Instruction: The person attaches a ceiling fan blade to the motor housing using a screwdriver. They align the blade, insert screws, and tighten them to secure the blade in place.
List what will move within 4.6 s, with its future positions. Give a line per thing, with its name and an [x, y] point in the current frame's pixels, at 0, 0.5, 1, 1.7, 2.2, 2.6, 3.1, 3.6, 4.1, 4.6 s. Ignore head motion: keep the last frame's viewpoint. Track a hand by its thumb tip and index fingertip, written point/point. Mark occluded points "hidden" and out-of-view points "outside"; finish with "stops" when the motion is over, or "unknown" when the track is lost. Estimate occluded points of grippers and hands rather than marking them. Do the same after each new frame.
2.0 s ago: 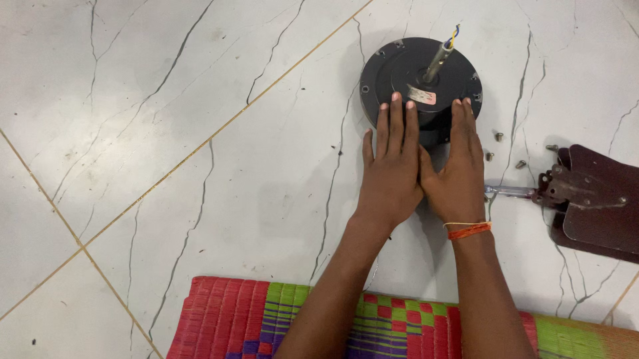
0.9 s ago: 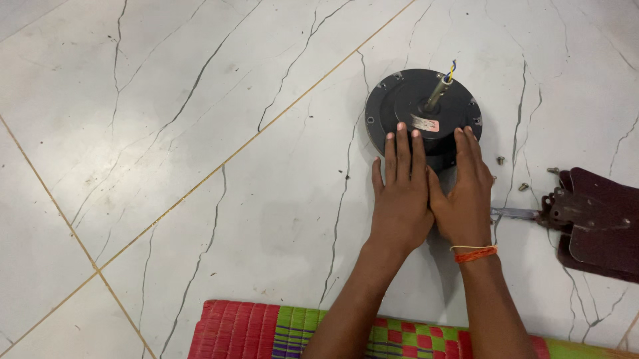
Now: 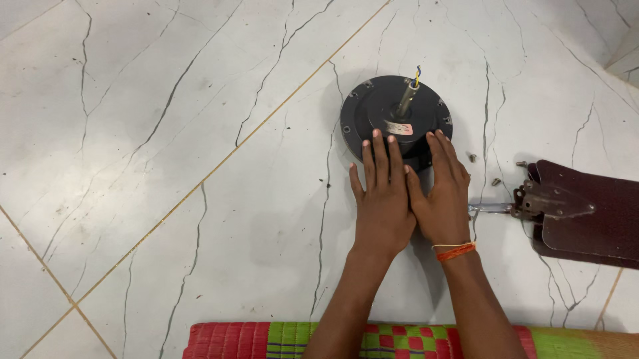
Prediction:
dark brown fan blade: [588, 210] [588, 210] [588, 210] [588, 210] [588, 210] [588, 210] [588, 210] [588, 210] [575, 215] [577, 186]
left hand: [409, 189]/[389, 139] [410, 185]/[389, 139] [408, 181]/[391, 137] [415, 190]/[415, 139] [411, 202]/[425, 137] [414, 209]/[425, 143] [418, 216]/[420, 148] [420, 216]/[415, 153] [426, 210]/[417, 153] [425, 208]/[423, 157]
right hand: [409, 170]/[432, 135] [411, 167]/[432, 134] [413, 166]/[434, 133] [424, 157]/[473, 130] [431, 155]/[498, 135] [447, 165]/[516, 150] [483, 188]/[536, 181] [515, 208]/[533, 201] [521, 215]/[522, 210] [548, 208]/[548, 200]

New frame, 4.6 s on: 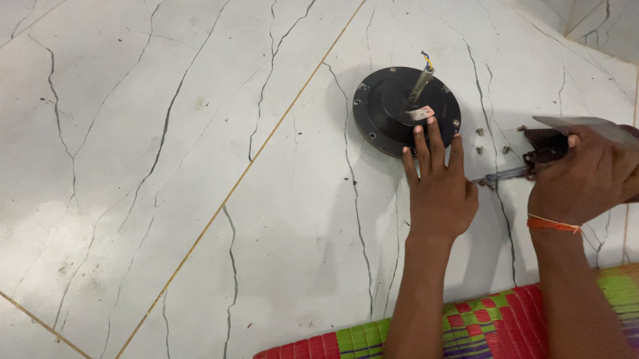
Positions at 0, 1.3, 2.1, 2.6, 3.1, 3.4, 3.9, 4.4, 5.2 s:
black round fan motor housing: [407, 112] [407, 112] [407, 112] [396, 116] [398, 109] [394, 112] [400, 109] [406, 107] [406, 107]
dark brown fan blade: [593, 130] [543, 55] [322, 115] [290, 148] [288, 169] [295, 173] [300, 171] [332, 153] [365, 134]
left hand: [467, 183]/[454, 135] [460, 160]/[449, 123] [362, 148]/[327, 145] [339, 159]/[302, 167] [343, 176]/[304, 175] [347, 175]/[318, 177] [350, 172]/[327, 168] [375, 174]/[354, 164] [383, 159]/[361, 146]
right hand: [573, 155]/[569, 149] [522, 143]/[566, 129] [442, 160]/[450, 129] [423, 165]/[423, 143] [424, 160]/[421, 143] [420, 162]/[417, 148] [414, 171]/[411, 152] [421, 165]/[426, 137] [448, 146]/[434, 146]

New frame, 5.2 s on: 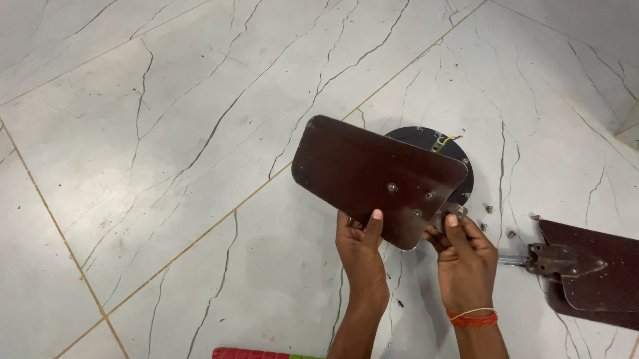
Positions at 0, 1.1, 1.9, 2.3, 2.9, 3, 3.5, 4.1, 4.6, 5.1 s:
dark brown fan blade: [377, 182] [318, 193] [319, 192] [315, 189] [311, 192] [312, 191] [312, 188] [311, 191] [313, 192] [324, 186]
small metal screw: [483, 226] [483, 226] [483, 226] [483, 226] [483, 226] [483, 226] [483, 226] [482, 221] [437, 198] [419, 183]
left hand: [380, 210]/[368, 192] [330, 212]/[332, 198] [325, 204]/[329, 199] [342, 204]/[339, 212] [337, 203]/[347, 211] [337, 203]/[346, 216] [338, 202]/[341, 230] [336, 204]/[339, 232] [337, 207]/[347, 218] [344, 205]/[343, 232]
right hand: [454, 217]/[441, 213] [422, 229]/[435, 198] [429, 225]/[431, 204] [425, 225]/[423, 203] [423, 227]/[424, 205] [420, 226]/[424, 207] [481, 233]/[491, 221] [483, 228]/[486, 220] [442, 207]/[450, 200] [428, 193]/[433, 189]

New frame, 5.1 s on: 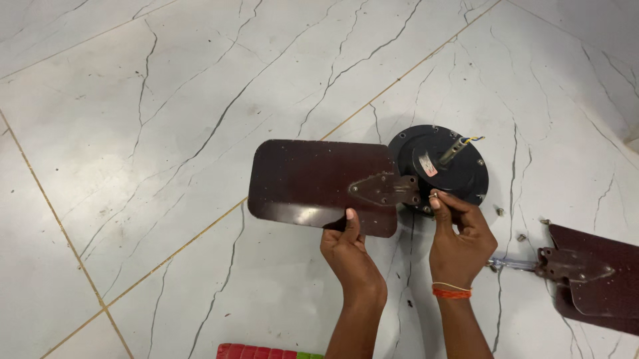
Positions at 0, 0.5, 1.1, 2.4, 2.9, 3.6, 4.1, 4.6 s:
dark brown fan blade: [327, 186] [328, 186] [323, 187] [321, 187] [341, 183] [315, 196] [316, 200] [313, 192]
small metal screw: [433, 194] [423, 198] [424, 201] [419, 186] [448, 208] [415, 190] [409, 183] [400, 182]
clear screwdriver with red cap: [508, 263] [508, 263] [508, 263] [512, 259] [526, 250] [503, 203] [488, 199] [482, 202]
left hand: [347, 207]/[344, 236] [350, 211]/[353, 229] [345, 209]/[344, 234] [345, 209]/[352, 214] [362, 209]/[364, 203] [339, 211]/[345, 222] [347, 211]/[345, 214] [344, 210]/[341, 222]
right hand: [435, 201]/[440, 196] [421, 202]/[424, 198] [418, 206]/[417, 198] [516, 272]/[510, 258] [512, 262]/[503, 251] [458, 210]/[465, 202] [447, 207]/[458, 196] [493, 201]/[499, 187]

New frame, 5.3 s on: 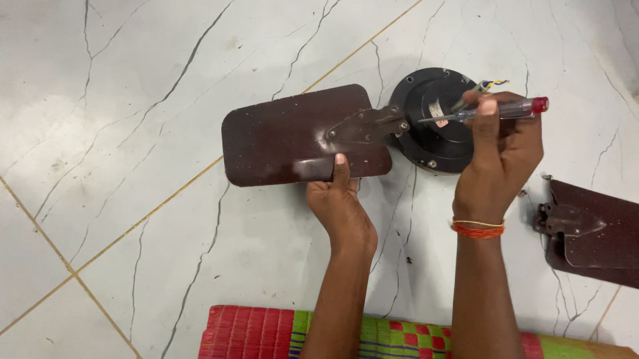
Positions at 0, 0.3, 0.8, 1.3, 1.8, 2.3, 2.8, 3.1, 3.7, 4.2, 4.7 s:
dark brown fan blade: [310, 136] [311, 131] [318, 137] [325, 123] [326, 136] [324, 134] [317, 138] stops
small metal screw: [403, 126] [409, 121] [409, 133] [419, 120] [414, 116] [414, 110] [411, 121] [407, 119] [406, 121] stops
clear screwdriver with red cap: [486, 112] [456, 129] [424, 146] [432, 133] [425, 136] [471, 123] [487, 102] [467, 108] [454, 106] [454, 109] [448, 112]
left hand: [341, 153]/[343, 162] [338, 149]/[335, 172] [356, 158]/[314, 147] [433, 178]/[376, 82] [355, 201]/[328, 90] [336, 183]/[339, 102] [335, 193]/[340, 105] [333, 187]/[338, 103] stops
right hand: [489, 99]/[484, 100] [438, 128]/[430, 133] [393, 148]/[391, 148] [404, 136]/[397, 134] [395, 145]/[392, 145] [444, 119]/[441, 125] [484, 92]/[487, 74] [462, 97]/[477, 89] [446, 97]/[461, 90] [438, 99]/[458, 94] [432, 103]/[454, 95]

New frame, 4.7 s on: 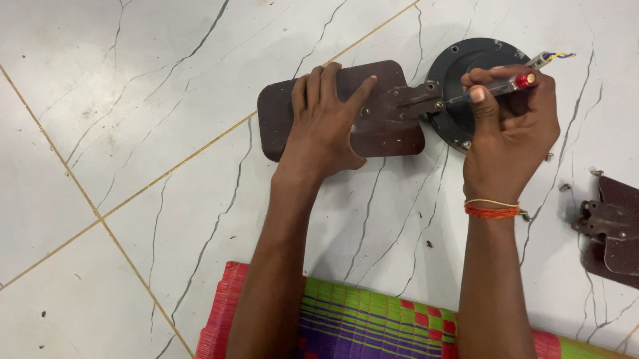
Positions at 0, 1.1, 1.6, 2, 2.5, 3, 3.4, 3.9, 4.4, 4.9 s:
clear screwdriver with red cap: [488, 92] [492, 92] [493, 92] [496, 92] [487, 92] [491, 87] [475, 84] [477, 76] [483, 78] [474, 82]
right hand: [471, 80]/[497, 74] [474, 83]/[499, 79] [477, 82]/[499, 80] [480, 82]/[503, 78] [470, 84]/[495, 77] [489, 85]/[557, 50] [485, 79]/[512, 42] [477, 68]/[507, 19] [476, 61]/[510, 34] [477, 61]/[503, 47]

